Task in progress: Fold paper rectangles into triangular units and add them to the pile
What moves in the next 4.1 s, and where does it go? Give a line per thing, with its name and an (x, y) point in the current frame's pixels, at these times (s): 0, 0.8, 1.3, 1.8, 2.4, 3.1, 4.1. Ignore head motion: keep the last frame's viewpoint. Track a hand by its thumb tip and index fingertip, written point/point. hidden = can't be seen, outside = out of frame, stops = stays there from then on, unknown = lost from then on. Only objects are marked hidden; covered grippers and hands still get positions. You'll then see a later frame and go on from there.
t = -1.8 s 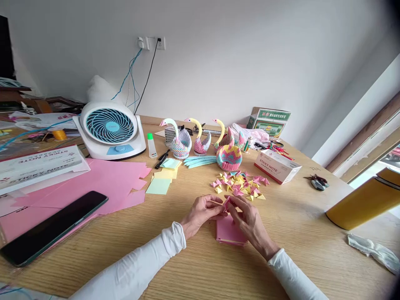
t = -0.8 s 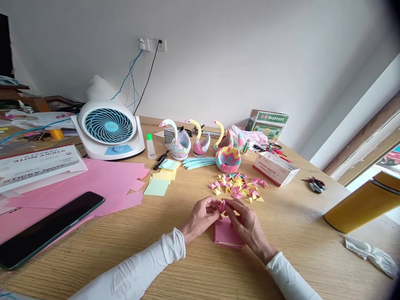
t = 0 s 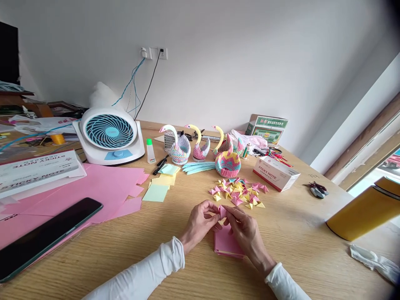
left hand: (226, 214)/(220, 213) (227, 215)/(222, 212) (228, 212)/(229, 214) (225, 210)/(225, 212) (224, 209)/(224, 212) (224, 210)/(224, 213) (226, 215)/(227, 214)
right hand: (227, 213)/(220, 209) (223, 216)/(221, 212) (226, 215)/(228, 216) (227, 213)/(223, 212) (227, 216)/(219, 210) (227, 213)/(222, 212) (231, 212)/(225, 211)

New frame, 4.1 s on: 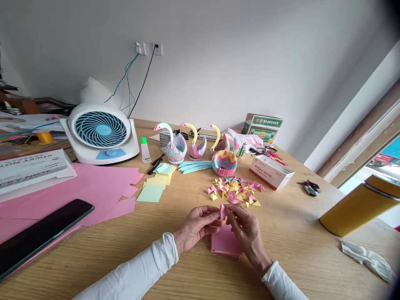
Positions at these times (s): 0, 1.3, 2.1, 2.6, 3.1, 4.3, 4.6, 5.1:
left hand: (220, 214)/(222, 213) (219, 209)/(216, 206) (224, 215)/(219, 212) (223, 213)/(220, 213) (225, 222)/(218, 217) (221, 219)/(220, 216) (222, 220)/(225, 214) (222, 222)/(229, 216)
right hand: (226, 211)/(220, 209) (221, 212)/(223, 213) (223, 210)/(221, 214) (222, 212)/(221, 217) (222, 212)/(221, 221) (221, 215)/(217, 216) stops

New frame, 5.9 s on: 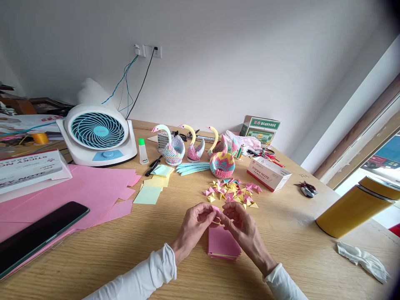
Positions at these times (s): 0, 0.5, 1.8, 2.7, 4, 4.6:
small folded pink paper triangle: (216, 210) (220, 214) (218, 216) (220, 214) (219, 216) (218, 219)
left hand: (220, 212)/(219, 213) (220, 212)/(224, 216) (218, 213)/(217, 221) (221, 216)/(223, 220) (223, 215)/(222, 223) (220, 216)/(217, 226)

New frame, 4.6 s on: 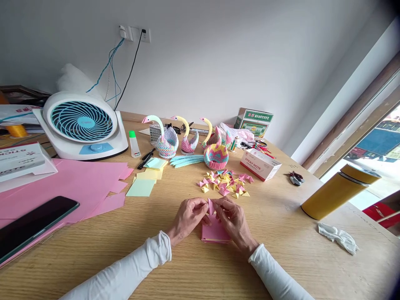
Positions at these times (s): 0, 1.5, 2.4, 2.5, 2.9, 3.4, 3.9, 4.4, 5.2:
small folded pink paper triangle: (211, 208) (214, 203) (209, 200) (209, 199) (211, 199) (210, 201) hidden hidden hidden
left hand: (213, 205)/(210, 214) (217, 208)/(215, 208) (209, 202)/(209, 202) (208, 200)/(210, 201) (207, 202)/(212, 204) (207, 206)/(211, 208) (207, 206)/(211, 208) (208, 206)/(211, 209) (207, 204)/(213, 204)

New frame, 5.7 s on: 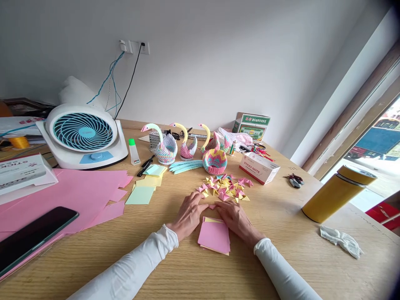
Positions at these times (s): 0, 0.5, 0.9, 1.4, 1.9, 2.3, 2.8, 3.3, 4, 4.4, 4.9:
small folded pink paper triangle: (212, 206) (212, 203) (214, 206) (222, 194) stops
pink paper sheet: (214, 236) (214, 236) (214, 236) (214, 236) (214, 236) (214, 236) (216, 226) (215, 226) (218, 212) (216, 207) (217, 208)
left hand: (201, 209)/(211, 208) (211, 205)/(211, 206) (212, 207)/(212, 207) (201, 202)/(204, 201) (206, 199)/(200, 186) (202, 198)/(202, 186) (199, 210)/(206, 209) (199, 214)/(206, 208) (214, 208)/(212, 214) (215, 207)/(217, 211) (208, 216)/(214, 204)
right hand: (218, 208)/(213, 207) (215, 204)/(213, 207) (214, 206)/(213, 209) (222, 199)/(218, 200) (232, 199)/(226, 197) (217, 258)/(214, 216) (220, 239)/(217, 212) (224, 237)/(216, 227) (226, 205)/(227, 211) (225, 207)/(224, 211) (227, 209)/(222, 205)

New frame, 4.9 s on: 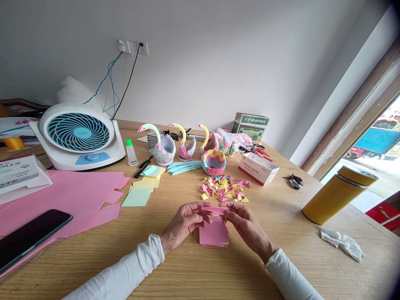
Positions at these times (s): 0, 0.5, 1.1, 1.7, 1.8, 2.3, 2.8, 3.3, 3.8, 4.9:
left hand: (206, 218)/(212, 206) (211, 210)/(212, 214) (213, 212)/(211, 216) (213, 214)/(214, 217) (213, 213)/(213, 217) (213, 214)/(213, 219) (215, 218)/(215, 223) (215, 216)/(217, 224) (217, 217)/(216, 225) (213, 209)/(210, 216)
right hand: (225, 211)/(220, 206) (219, 210)/(218, 211) (218, 213)/(218, 206) (218, 214)/(218, 206) (217, 215)/(218, 204) (217, 214)/(219, 204) (218, 212)/(218, 201) (215, 214)/(217, 222) (225, 206)/(221, 209) (214, 211)/(214, 215)

